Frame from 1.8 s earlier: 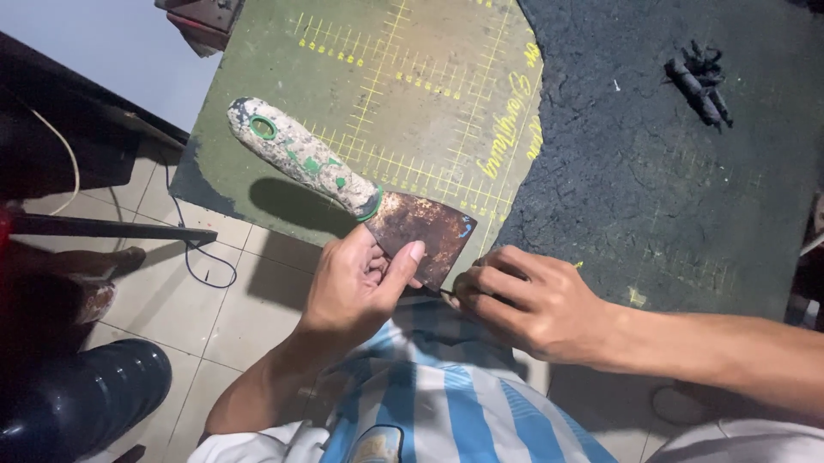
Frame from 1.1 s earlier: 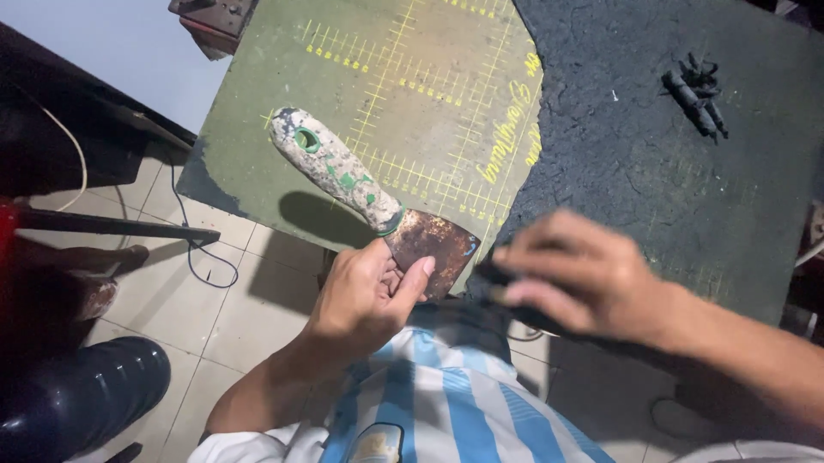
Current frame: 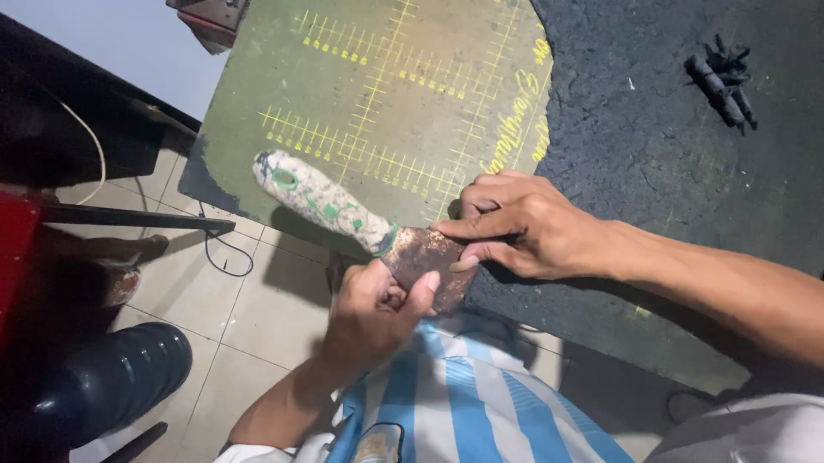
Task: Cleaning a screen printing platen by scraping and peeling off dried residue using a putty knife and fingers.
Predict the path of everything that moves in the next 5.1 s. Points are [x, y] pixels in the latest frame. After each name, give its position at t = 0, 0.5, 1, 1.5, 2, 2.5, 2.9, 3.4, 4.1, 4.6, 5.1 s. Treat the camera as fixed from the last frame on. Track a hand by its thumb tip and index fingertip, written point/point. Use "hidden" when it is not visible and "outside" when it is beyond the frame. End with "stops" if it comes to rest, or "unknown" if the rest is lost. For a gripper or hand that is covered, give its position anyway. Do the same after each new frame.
rusty putty knife with paint-crusted green handle: [363, 228] [362, 209] [371, 217] [371, 210] [371, 230] [397, 212] [372, 202] [370, 195] [391, 283] [414, 425] [412, 408]
left hand: [432, 286]/[388, 308] [426, 265]/[385, 295] [426, 273]/[433, 270] [433, 271]/[395, 298] [441, 288]/[402, 313] [433, 288]/[420, 273] [420, 258]/[358, 280] [417, 251]/[359, 273] [441, 290]/[491, 272] [434, 354]/[434, 352] [437, 330]/[453, 328]
right hand: [464, 262]/[431, 225] [460, 249]/[434, 211] [463, 255]/[443, 227] [464, 252]/[449, 225] [468, 251]/[450, 233] [570, 184]/[531, 169] [568, 158]/[547, 150] [562, 243]/[568, 239] [532, 321]/[528, 242] [476, 374]/[477, 360] [476, 336]/[481, 342]

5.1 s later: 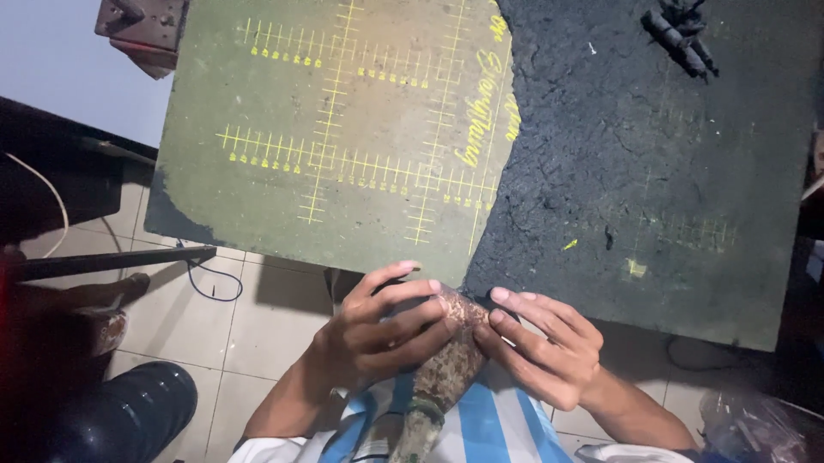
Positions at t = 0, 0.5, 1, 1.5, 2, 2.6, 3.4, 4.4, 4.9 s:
rusty putty knife with paint-crusted green handle: [425, 414] [439, 411] [438, 401] [433, 407] [443, 397] [447, 394] [448, 387] [452, 384] [461, 384]
left hand: [437, 332]/[452, 327] [452, 312]/[455, 312] [451, 304]/[461, 297] [454, 305]/[451, 305] [452, 299]/[465, 297] [459, 298]/[464, 297] [451, 293]/[469, 288] [462, 300]/[469, 289] [455, 307]/[469, 290]
right hand: [477, 329]/[482, 335] [487, 324]/[485, 323] [488, 322]/[486, 315] [494, 322]/[485, 323] [489, 328]/[490, 310] [492, 335]/[497, 308] [506, 326]/[503, 301] [504, 322]/[504, 301] [509, 317]/[508, 300]

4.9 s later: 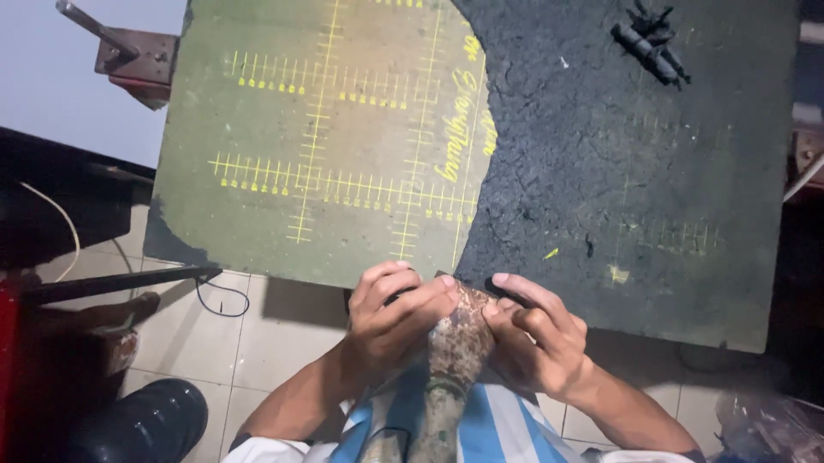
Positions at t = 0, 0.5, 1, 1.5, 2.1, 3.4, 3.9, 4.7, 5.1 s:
rusty putty knife with paint-crusted green handle: [444, 395] [446, 396] [452, 394] [459, 387] [444, 388] [454, 379] [453, 384] [452, 378] [495, 394]
left hand: [435, 320]/[450, 302] [438, 306]/[453, 300] [436, 308]/[456, 297] [441, 305]/[457, 294] [441, 300]/[453, 297] [445, 302]/[463, 285] [446, 305]/[466, 283] [436, 295]/[467, 281] [466, 300]/[475, 295]
right hand: [491, 328]/[490, 311] [489, 332]/[490, 312] [494, 327]/[494, 306] [496, 317]/[493, 302] [492, 323]/[493, 317] [495, 318]/[496, 303] [495, 313]/[498, 300] [493, 314]/[497, 292] [490, 300]/[488, 280]

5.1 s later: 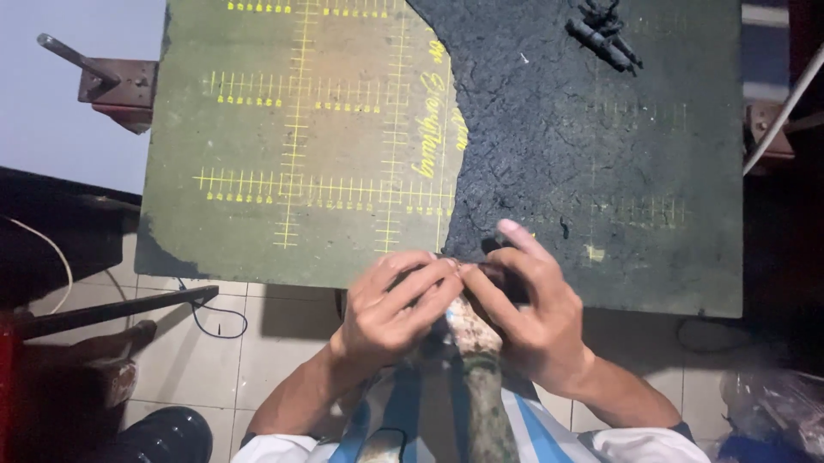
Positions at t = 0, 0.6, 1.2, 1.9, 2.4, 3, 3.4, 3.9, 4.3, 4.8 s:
rusty putty knife with paint-crusted green handle: [482, 373] [586, 360] [601, 353] [604, 360] [596, 356] [619, 354] [617, 358] [631, 360] [641, 362] [590, 366]
left hand: [447, 285]/[456, 280] [456, 264]/[450, 250] [471, 240]/[454, 231] [455, 248]/[478, 225] [455, 250]/[447, 241] [468, 236]/[458, 229] [427, 237]/[460, 222] [455, 223]/[452, 228] [435, 270]/[456, 228] [453, 320]/[451, 254]
right hand: [473, 287]/[468, 267] [517, 298]/[509, 269] [528, 297]/[514, 264] [526, 302]/[519, 266] [540, 301]/[520, 260] [549, 301]/[537, 262] [546, 301]/[536, 259] [552, 279]/[548, 259] [556, 284]/[555, 259] [525, 290]/[530, 258]

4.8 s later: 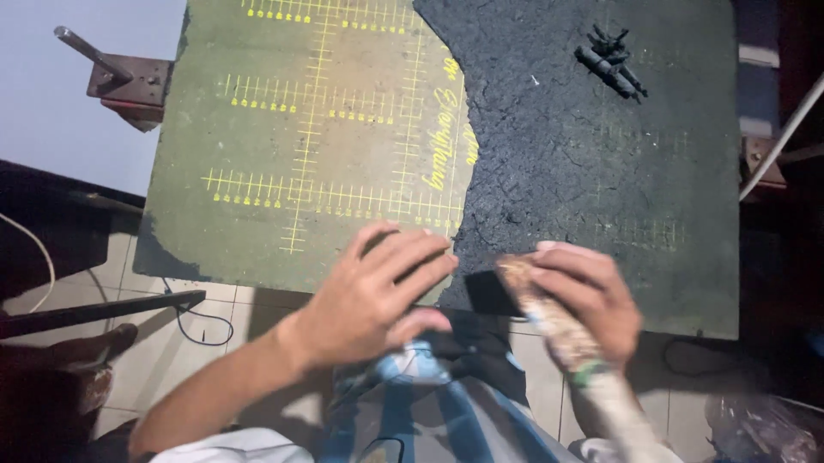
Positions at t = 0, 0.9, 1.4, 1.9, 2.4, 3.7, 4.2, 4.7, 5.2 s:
rusty putty knife with paint-crusted green handle: [595, 381] [676, 376] [631, 400] [590, 401] [492, 362] [495, 341] [495, 337] [520, 352] [511, 341]
left hand: [458, 330]/[456, 264] [518, 350]/[527, 256] [483, 308]/[476, 289] [484, 320]/[476, 290] [501, 357]/[504, 348] [494, 334]/[440, 225] [494, 327]/[449, 235] [492, 345]/[447, 236] [495, 331]/[450, 236]
right hand: [531, 302]/[536, 271] [622, 310]/[599, 280] [568, 337]/[540, 325] [531, 344]/[522, 332] [540, 363]/[550, 370] [481, 334]/[465, 345] [482, 333]/[475, 339] [523, 355]/[518, 364] [508, 336]/[497, 334]

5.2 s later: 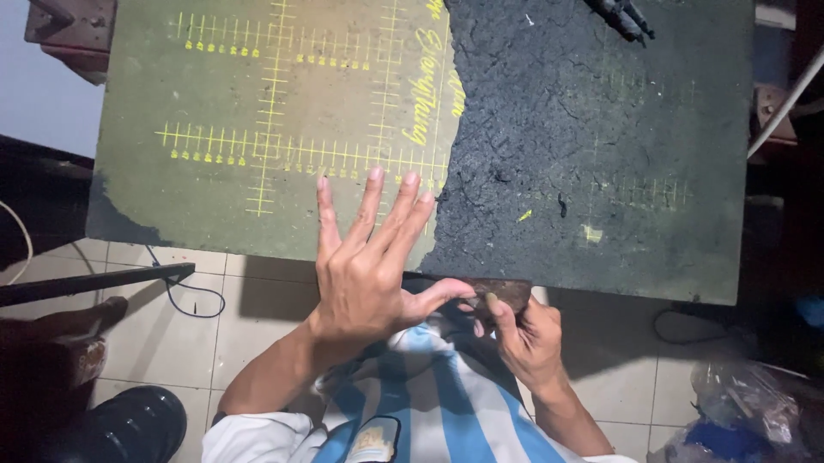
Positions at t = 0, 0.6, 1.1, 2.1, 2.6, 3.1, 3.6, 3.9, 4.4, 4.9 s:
rusty putty knife with paint-crusted green handle: [500, 309] [482, 305] [479, 301] [496, 311] [500, 310] [498, 311] [495, 311] [487, 307] [544, 349] [590, 342]
left hand: [481, 297]/[433, 196] [470, 289]/[429, 195] [466, 289]/[429, 201] [472, 290]/[433, 199] [472, 289]/[433, 197] [466, 285]/[435, 200] [461, 283]/[433, 200] [464, 299]/[435, 200] [470, 305]/[447, 217] [488, 322]/[454, 193]
right hand: [497, 304]/[485, 302] [474, 302]/[456, 315] [463, 300]/[450, 305] [496, 311]/[494, 313] [503, 310]/[493, 305] [503, 311]/[501, 299] [499, 311]/[495, 297] [490, 307]/[484, 293] [548, 328]/[608, 317] [612, 310]/[635, 273]

